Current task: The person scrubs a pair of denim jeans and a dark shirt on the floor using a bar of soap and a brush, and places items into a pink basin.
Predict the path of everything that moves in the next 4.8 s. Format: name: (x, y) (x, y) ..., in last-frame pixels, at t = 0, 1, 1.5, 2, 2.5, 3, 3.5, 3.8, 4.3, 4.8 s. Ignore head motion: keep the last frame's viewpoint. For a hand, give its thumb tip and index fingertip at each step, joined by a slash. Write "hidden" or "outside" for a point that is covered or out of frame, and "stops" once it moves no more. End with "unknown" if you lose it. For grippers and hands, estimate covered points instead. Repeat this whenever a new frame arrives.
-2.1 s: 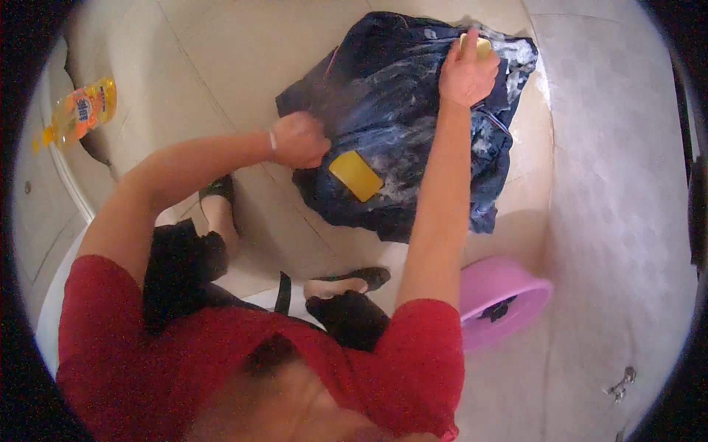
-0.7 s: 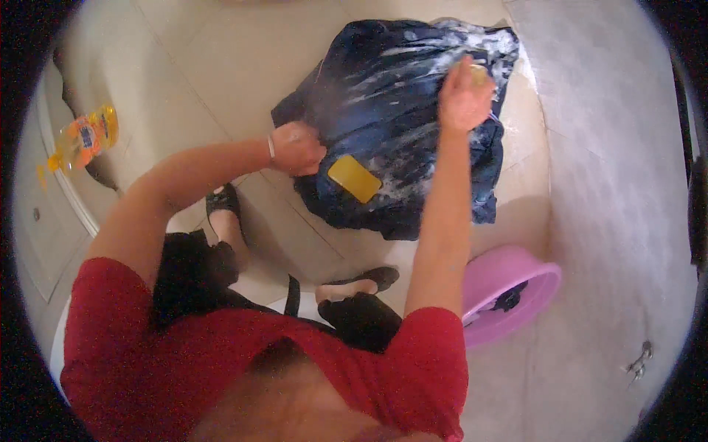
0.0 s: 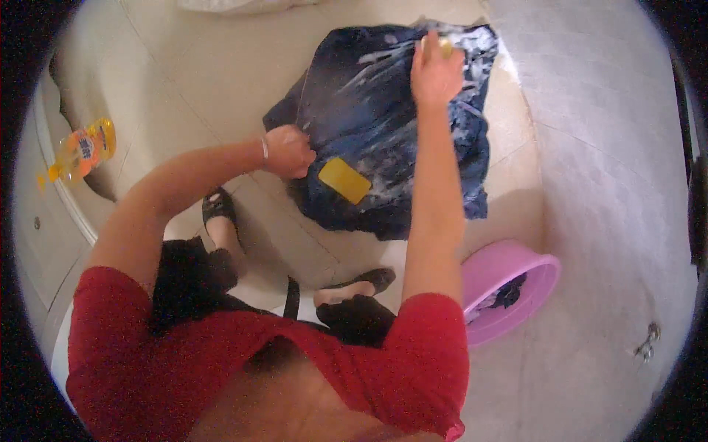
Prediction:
dark blue denim garment: (382, 127) (381, 181) (392, 152) (376, 129) (360, 126) (382, 136) (377, 149) (375, 143) (375, 166) (348, 126)
cream scrubbing brush: (439, 48) (371, 241) stops
left hand: (301, 170)/(294, 162) (455, 119)/(439, 119) (421, 124)/(431, 138) (420, 138)/(423, 149) (427, 152)/(428, 144) (410, 125)/(422, 137) (440, 174)/(463, 158) (443, 152)/(442, 140) (436, 110)/(453, 81) (431, 122)/(445, 142)
right hand: (421, 53)/(436, 39) (459, 137)/(473, 118) (415, 133)/(413, 148) (401, 145)/(403, 153) (415, 122)/(413, 139) (415, 122)/(418, 136) (511, 115)/(486, 122) (472, 159)/(474, 160) (515, 167)/(510, 163) (407, 145)/(414, 167)

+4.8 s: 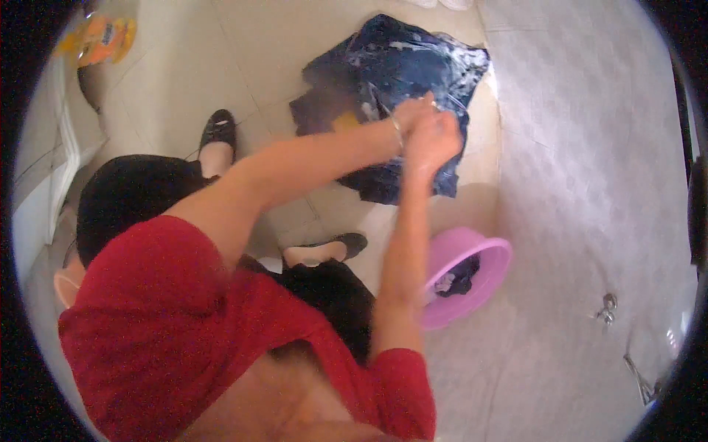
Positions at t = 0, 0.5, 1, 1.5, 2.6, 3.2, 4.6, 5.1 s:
dark blue denim garment: (393, 94) (408, 135) (440, 153) (409, 118) (398, 103) (407, 112) (418, 85) (391, 108)
left hand: (448, 113)/(451, 132) (527, 133)/(506, 129) (529, 134)/(518, 126) (470, 139)/(462, 138) (455, 124)/(455, 132) (487, 124)/(465, 105) (407, 82)/(415, 93) outside
right hand: (446, 113)/(440, 133) (519, 143)/(520, 137) (597, 228)/(610, 226) (466, 125)/(468, 144) (451, 128)/(446, 142) (485, 132)/(514, 135) (410, 88)/(420, 89) (467, 143)/(484, 146)

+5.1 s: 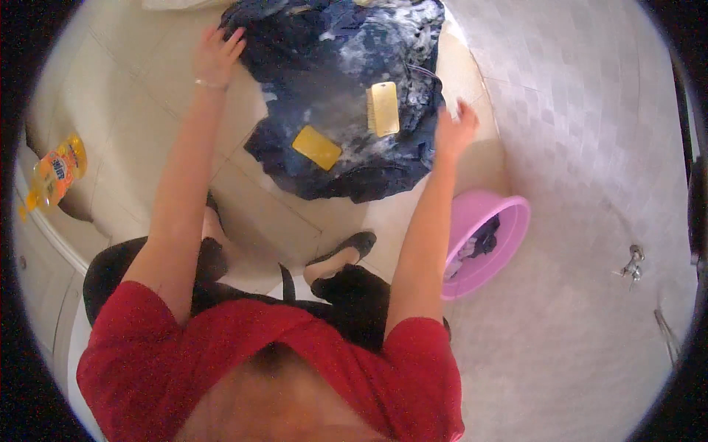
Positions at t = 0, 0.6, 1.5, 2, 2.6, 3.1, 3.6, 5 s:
dark blue denim garment: (343, 99) (374, 134) (384, 127) (358, 107) (345, 101) (360, 109) (347, 99) (367, 118)
left hand: (207, 37)/(215, 28) (511, 126)/(520, 93) unknown
right hand: (440, 106)/(461, 101) (545, 169)/(563, 159) (516, 93)/(515, 96) (484, 87)/(488, 82) (427, 115)/(442, 102) (476, 114)/(475, 106) (450, 126)/(449, 115) (498, 108)/(498, 107)

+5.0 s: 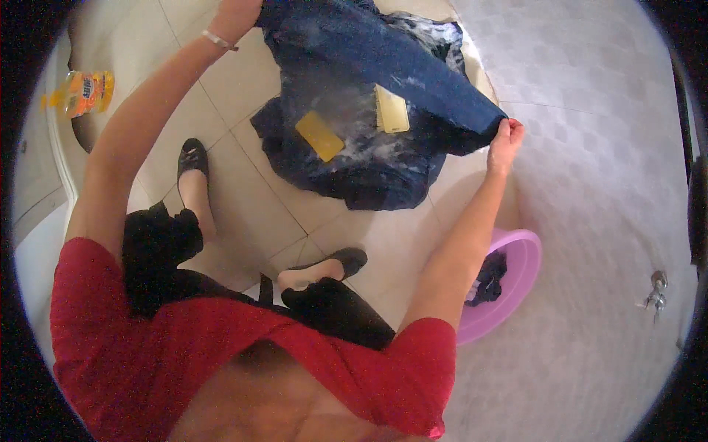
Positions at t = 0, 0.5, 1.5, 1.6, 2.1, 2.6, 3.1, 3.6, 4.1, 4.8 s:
dark blue denim garment: (365, 105) (349, 102) (363, 98) (368, 113) (353, 101) (353, 102) (354, 108) (369, 110) (351, 87) (363, 87)
yellow bar of soap: (320, 136) (320, 136) (340, 100) (338, 61) (426, 75) (408, 68) (391, 63) (423, 38) stops
cream scrubbing brush: (391, 109) (391, 109) (391, 109) (391, 109) (391, 109) (391, 109) (391, 109) (391, 109) (379, 125) (335, 13)
left hand: outside (281, 31)/(277, 32) (292, 38)/(284, 33) (291, 39)/(288, 36) (274, 32)/(265, 46) (272, 28)/(267, 38) (272, 28)/(262, 38) (292, 28)/(287, 29) (299, 23)/(293, 34) (293, 29)/(277, 39)
right hand: (505, 119)/(505, 120) (430, 81)/(447, 82) (327, 102)/(346, 74) (328, 52)/(347, 34) (418, 74)/(426, 69) (391, 73)/(393, 67) (376, 72)/(377, 65) (408, 49)/(430, 27) (386, 155)/(403, 125) (354, 48)/(367, 44)

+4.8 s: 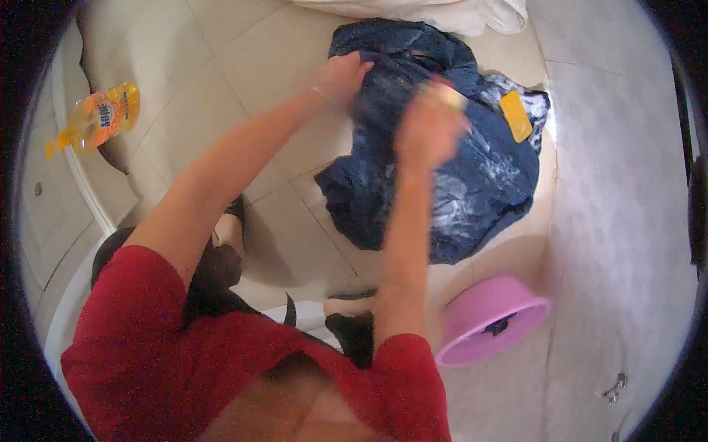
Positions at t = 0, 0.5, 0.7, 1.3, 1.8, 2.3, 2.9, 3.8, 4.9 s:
dark blue denim garment: (442, 155) (429, 174) (422, 148) (418, 151) (425, 157) (434, 153) (441, 180) (434, 175) (431, 156)
cream scrubbing brush: (445, 96) (440, 112) (488, 131) (488, 137) (518, 167) (431, 179) (473, 235) (476, 145) (448, 141)
left hand: (373, 62)/(351, 69) (354, 70)/(341, 73) (348, 71)/(332, 73) (340, 76)/(326, 74) (344, 75)/(328, 76) (380, 55)/(366, 44) (405, 176)/(389, 160) (379, 232)/(396, 197) (361, 235)/(387, 200)
right hand: (442, 107)/(456, 102) (435, 120)/(443, 122) (466, 125)/(480, 123) (466, 135)/(474, 132) (510, 165)/(527, 164) (428, 190)/(437, 159) (473, 242)/(482, 219) (444, 146)/(458, 143) (441, 133)/(448, 133)

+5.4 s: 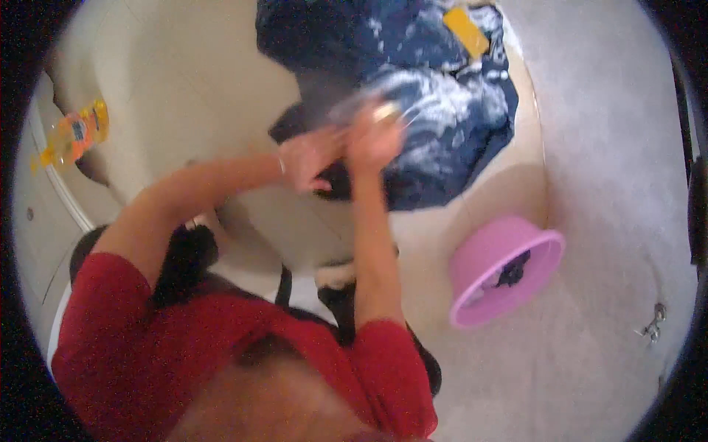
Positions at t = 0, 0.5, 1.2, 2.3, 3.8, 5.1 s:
dark blue denim garment: (393, 94) (397, 97) (387, 97) (414, 110) (385, 87) (396, 103)
cream scrubbing brush: (384, 113) (462, 77) (428, 76) (343, 135) (360, 96) (410, 160)
left hand: (331, 184)/(352, 144) (328, 179)/(353, 142) (327, 183)/(353, 146) (387, 101)/(389, 99) (338, 157)/(358, 123) (411, 81)/(403, 72)
right hand: (397, 91)/(417, 86) (444, 68)/(460, 58) (405, 72)/(422, 66) (324, 145)/(351, 114) (359, 97)/(370, 77) (453, 98)/(463, 103)

